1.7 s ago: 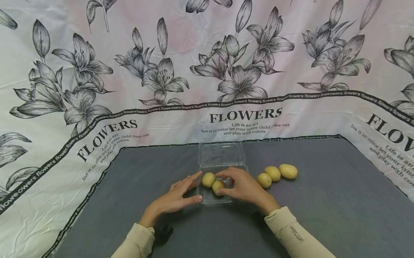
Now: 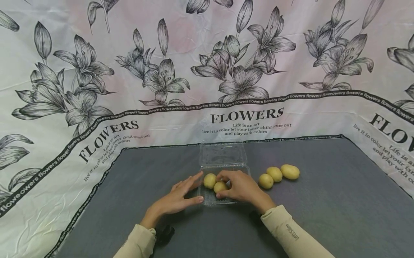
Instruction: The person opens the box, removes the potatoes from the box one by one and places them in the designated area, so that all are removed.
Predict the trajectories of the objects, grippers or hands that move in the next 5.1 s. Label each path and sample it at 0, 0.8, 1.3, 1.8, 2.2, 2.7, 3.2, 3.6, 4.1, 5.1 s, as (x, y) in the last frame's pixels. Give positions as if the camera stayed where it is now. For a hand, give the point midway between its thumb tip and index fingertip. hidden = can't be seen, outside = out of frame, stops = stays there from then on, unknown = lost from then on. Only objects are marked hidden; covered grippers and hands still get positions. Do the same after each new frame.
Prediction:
small yellow potato: (221, 188) (220, 188) (221, 186) (222, 186) (225, 185) (229, 182) (232, 180) (236, 179) (242, 177) (254, 175)
right hand: (219, 188) (219, 189) (219, 187) (221, 186) (224, 185) (228, 183) (232, 180) (235, 179) (242, 177) (253, 175)

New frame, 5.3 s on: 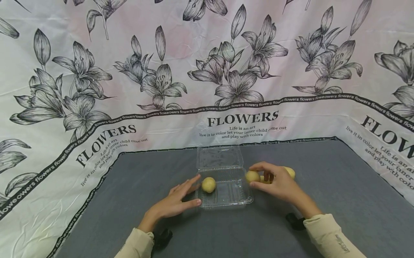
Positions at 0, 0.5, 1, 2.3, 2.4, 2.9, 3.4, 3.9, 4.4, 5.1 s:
small yellow potato: (253, 178) (261, 178) (270, 179) (279, 186) (279, 187) (277, 189) stops
right hand: (252, 177) (261, 178) (269, 178) (277, 185) (277, 186) (275, 187) (274, 187) (274, 187) (275, 187) (278, 185)

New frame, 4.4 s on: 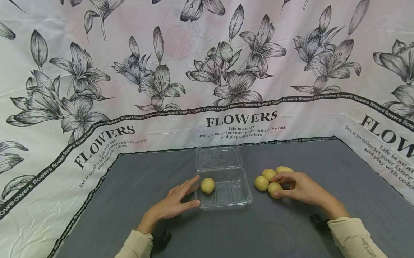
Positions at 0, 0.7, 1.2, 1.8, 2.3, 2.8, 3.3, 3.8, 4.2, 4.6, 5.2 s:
right hand: (274, 187) (277, 185) (278, 183) (273, 177) (265, 178) (256, 180) (250, 185) (241, 186) (236, 188) (231, 189) (224, 188)

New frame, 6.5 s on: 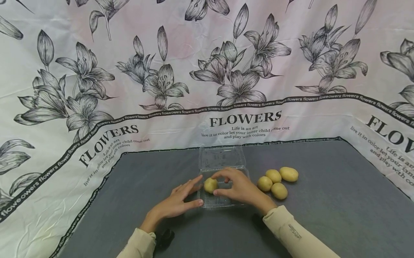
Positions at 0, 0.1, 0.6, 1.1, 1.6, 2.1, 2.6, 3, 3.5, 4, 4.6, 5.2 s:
right hand: (216, 185) (215, 185) (212, 184) (211, 184) (211, 186) (210, 189) (210, 191) (210, 191) (210, 191) (209, 190) (212, 187) (217, 184)

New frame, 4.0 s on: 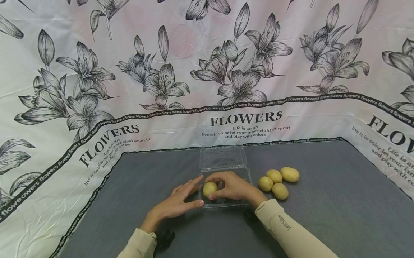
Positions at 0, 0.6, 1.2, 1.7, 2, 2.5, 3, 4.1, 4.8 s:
round yellow potato: (210, 189) (213, 187) (217, 184) (221, 183) (224, 183) (227, 181) (232, 180) (244, 176) (256, 175)
right hand: (210, 190) (212, 187) (218, 184) (222, 182) (225, 182) (228, 181) (232, 179) (244, 176) (257, 173)

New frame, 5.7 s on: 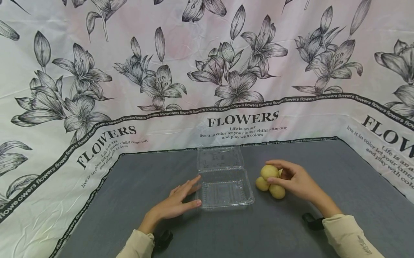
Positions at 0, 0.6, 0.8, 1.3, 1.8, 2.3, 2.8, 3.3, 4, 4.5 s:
round yellow potato: (270, 173) (282, 174) (285, 176) (289, 179) (291, 183) (292, 184) (293, 187) stops
right hand: (269, 171) (281, 172) (285, 174) (289, 176) (290, 179) (291, 180) (292, 182) stops

